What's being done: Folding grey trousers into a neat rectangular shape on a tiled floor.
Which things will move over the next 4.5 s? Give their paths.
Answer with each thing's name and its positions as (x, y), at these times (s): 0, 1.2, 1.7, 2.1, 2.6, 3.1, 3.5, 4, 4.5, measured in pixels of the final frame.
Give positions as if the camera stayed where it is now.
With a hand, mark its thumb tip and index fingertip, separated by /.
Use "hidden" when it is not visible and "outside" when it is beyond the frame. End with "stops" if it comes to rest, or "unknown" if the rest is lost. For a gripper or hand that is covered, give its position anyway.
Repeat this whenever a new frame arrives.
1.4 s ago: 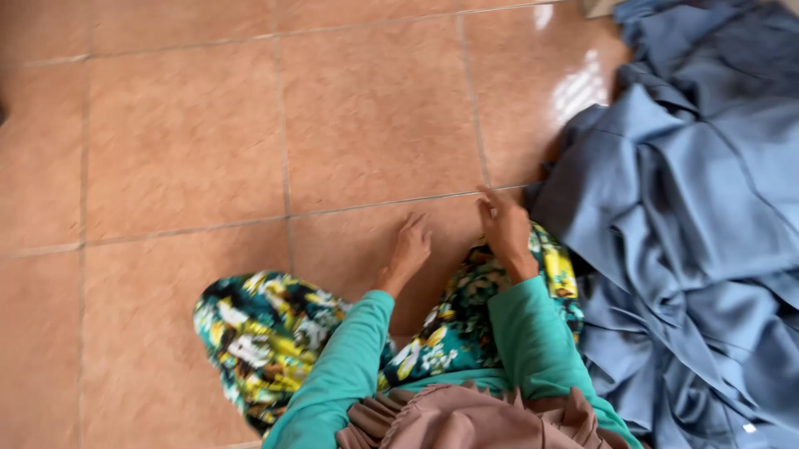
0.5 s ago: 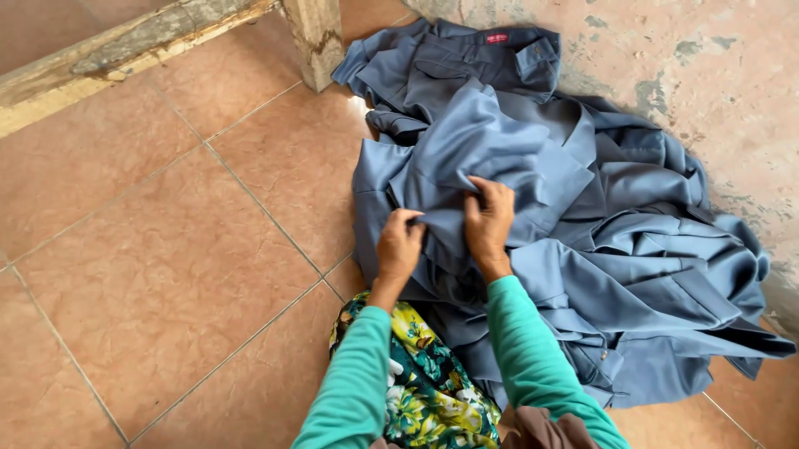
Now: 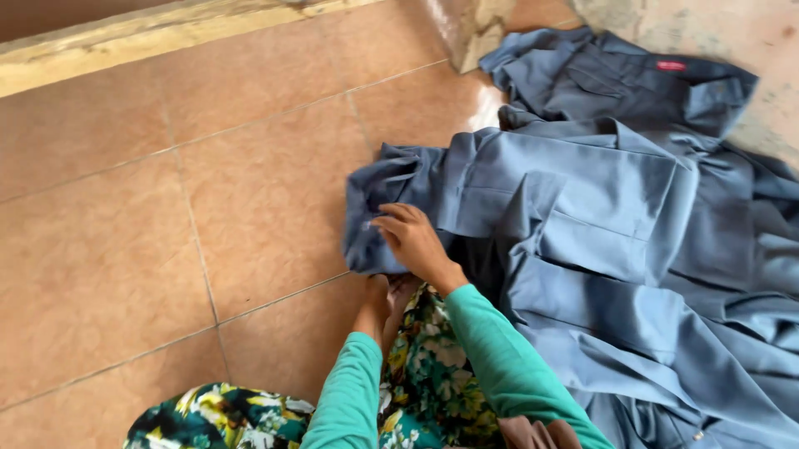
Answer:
grey-blue trousers: (481, 200) (294, 258) (283, 263) (233, 294) (203, 303) (172, 336) (163, 334) (177, 333) (159, 336)
left hand: (385, 266)/(382, 265) (141, 360)/(164, 359) (236, 321)/(254, 338) (208, 361)/(200, 365) (222, 316)/(244, 327) (197, 341)/(225, 355) (212, 334)/(226, 351) (207, 335)/(222, 352) (193, 334)/(211, 352)
right hand: (383, 229)/(373, 223) (326, 304)/(304, 290) (330, 309)/(311, 282) (376, 280)/(363, 248) (379, 273)/(363, 241) (338, 273)/(353, 257) (362, 204)/(372, 196) (400, 267)/(425, 244) (390, 243)/(420, 211)

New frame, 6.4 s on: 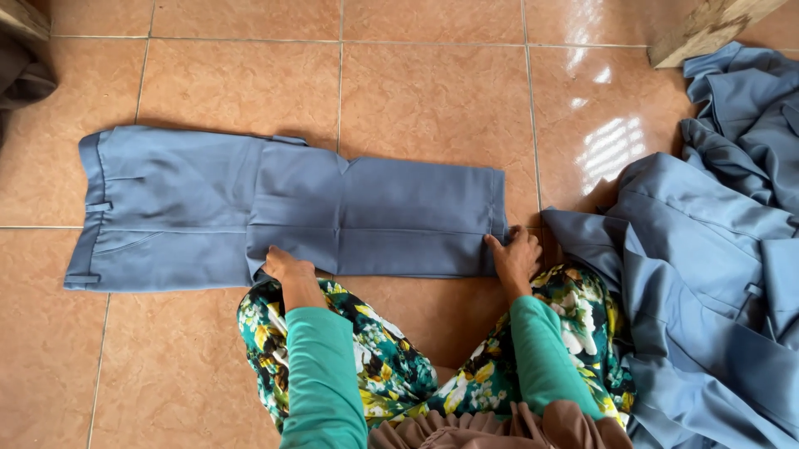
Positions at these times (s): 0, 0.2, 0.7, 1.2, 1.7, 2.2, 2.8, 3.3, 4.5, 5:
grey-blue trousers: (293, 212) (294, 210) (303, 206) (303, 205) (294, 198) (266, 196) (299, 195) (299, 201) (294, 195) (294, 195)
left hand: (272, 251)/(270, 251) (274, 241)/(271, 258) (293, 231)/(292, 244) (324, 246)/(305, 259) (378, 209)/(357, 190) (373, 210)/(353, 191) (378, 206)/(357, 188) (377, 206)/(355, 187) (364, 175)/(351, 152) (351, 163)/(343, 140)
right hand: (486, 237)/(513, 230) (488, 230)/(501, 220) (527, 225)/(536, 213) (513, 215)/(534, 204) (475, 204)/(486, 198) (460, 263)/(454, 251) (510, 206)/(523, 208) (503, 216)/(517, 218) (466, 188)/(479, 168) (456, 176)/(466, 154)

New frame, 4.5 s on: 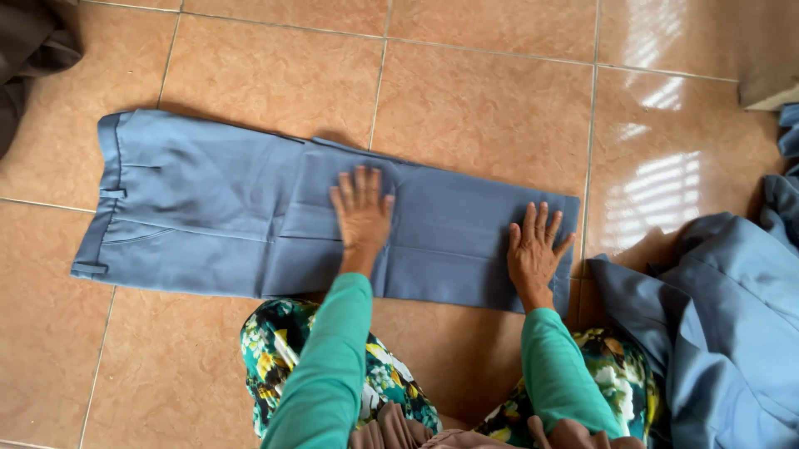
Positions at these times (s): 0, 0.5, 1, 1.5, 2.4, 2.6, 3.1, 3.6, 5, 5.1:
grey-blue trousers: (327, 218) (327, 218) (328, 226) (367, 273) (350, 241) (346, 236) (334, 240) (384, 250) (380, 243) (380, 243)
left hand: (395, 197)/(384, 170) (383, 181)/(377, 154) (400, 242)/(382, 215) (463, 268)/(442, 242) (379, 226)/(391, 233) (390, 245)/(380, 234) (351, 251)/(339, 233) (434, 270)/(426, 244) (423, 264)/(405, 248) (423, 276)/(406, 259)
right hand: (509, 226)/(526, 205) (500, 212)/(514, 187) (534, 260)/(578, 247) (652, 266)/(648, 250) (426, 268)/(430, 240) (473, 257)/(473, 242) (510, 264)/(525, 254) (554, 266)/(576, 249) (556, 264)/(578, 251) (553, 274)/(576, 263)

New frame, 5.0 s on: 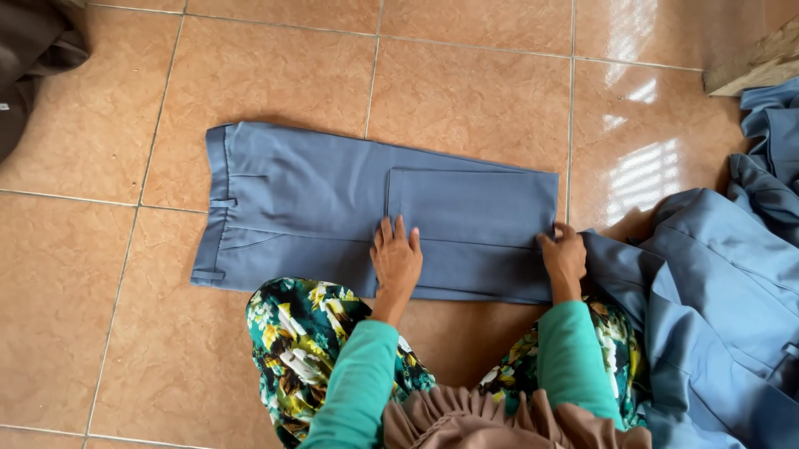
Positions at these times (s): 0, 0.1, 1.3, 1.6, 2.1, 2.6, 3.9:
grey-blue trousers: (377, 215) (377, 214) (458, 215) (456, 215) (450, 212) (457, 220) (457, 214)
left hand: (416, 231)/(400, 218) (417, 243)/(401, 228) (408, 197)/(425, 205) (402, 217)/(392, 204) (379, 229)/(355, 207) (421, 235)/(416, 213) (394, 231)/(365, 218)
right hand: (540, 235)/(560, 223) (538, 244)/(559, 235) (445, 238)/(450, 213) (477, 242)/(477, 228) (494, 253)/(495, 230) (479, 240)/(491, 217) (482, 270)/(506, 220)

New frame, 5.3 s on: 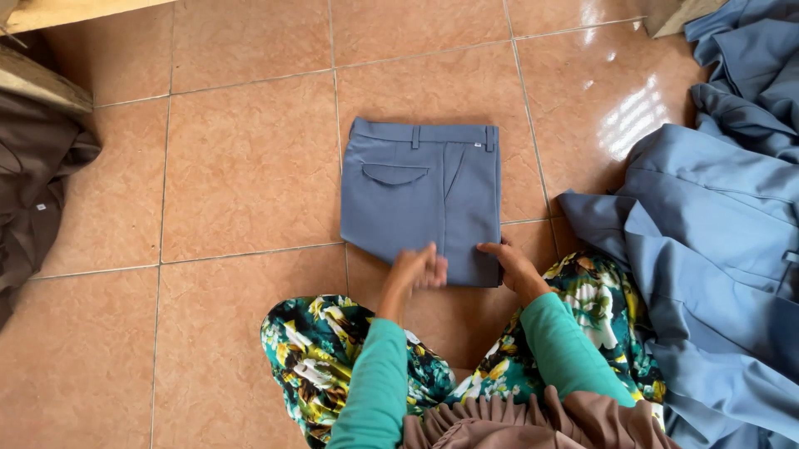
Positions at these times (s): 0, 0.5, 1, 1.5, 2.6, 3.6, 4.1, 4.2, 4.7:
grey-blue trousers: (422, 202) (423, 192) (425, 192) (430, 195) (429, 197) (429, 191) (434, 199) (429, 202) (411, 228)
left hand: (431, 238)/(439, 262) (389, 241)/(379, 246) (340, 257)/(343, 245) (352, 247)/(348, 253) (357, 255)/(352, 262) (390, 201)/(377, 181) (439, 280)/(444, 289) (440, 271)/(440, 281) (400, 275)/(384, 276)
right hand: (474, 243)/(487, 231) (486, 242)/(496, 223) (501, 262)/(504, 256) (499, 278)/(505, 275) (495, 207)/(502, 212) (451, 206)/(461, 179) (486, 241)/(519, 209) (480, 250)/(516, 222) (486, 195)/(500, 206)

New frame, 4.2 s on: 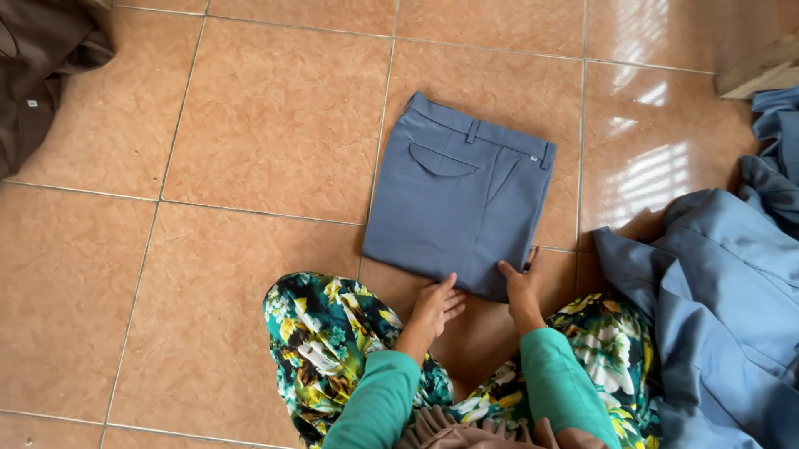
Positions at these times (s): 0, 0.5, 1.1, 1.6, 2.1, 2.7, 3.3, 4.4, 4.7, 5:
grey-blue trousers: (458, 200) (435, 223) (234, 251) (193, 315) (184, 318) (178, 310) (178, 310) hidden hidden hidden
left hand: (455, 273)/(448, 282) (419, 272)/(398, 266) (173, 314)/(171, 297) (200, 396)/(179, 405) (196, 377)/(154, 382) (258, 255)/(230, 251) (434, 210)/(412, 192) (706, 441)/(746, 402) (708, 413)/(715, 391) (704, 408)/(708, 384)
right hand: (499, 261)/(541, 241) (517, 206)/(524, 219) (311, 157)/(330, 151) (263, 258)/(278, 228) (269, 255)/(271, 229) (280, 247)/(285, 213) (471, 227)/(490, 204) outside outside outside

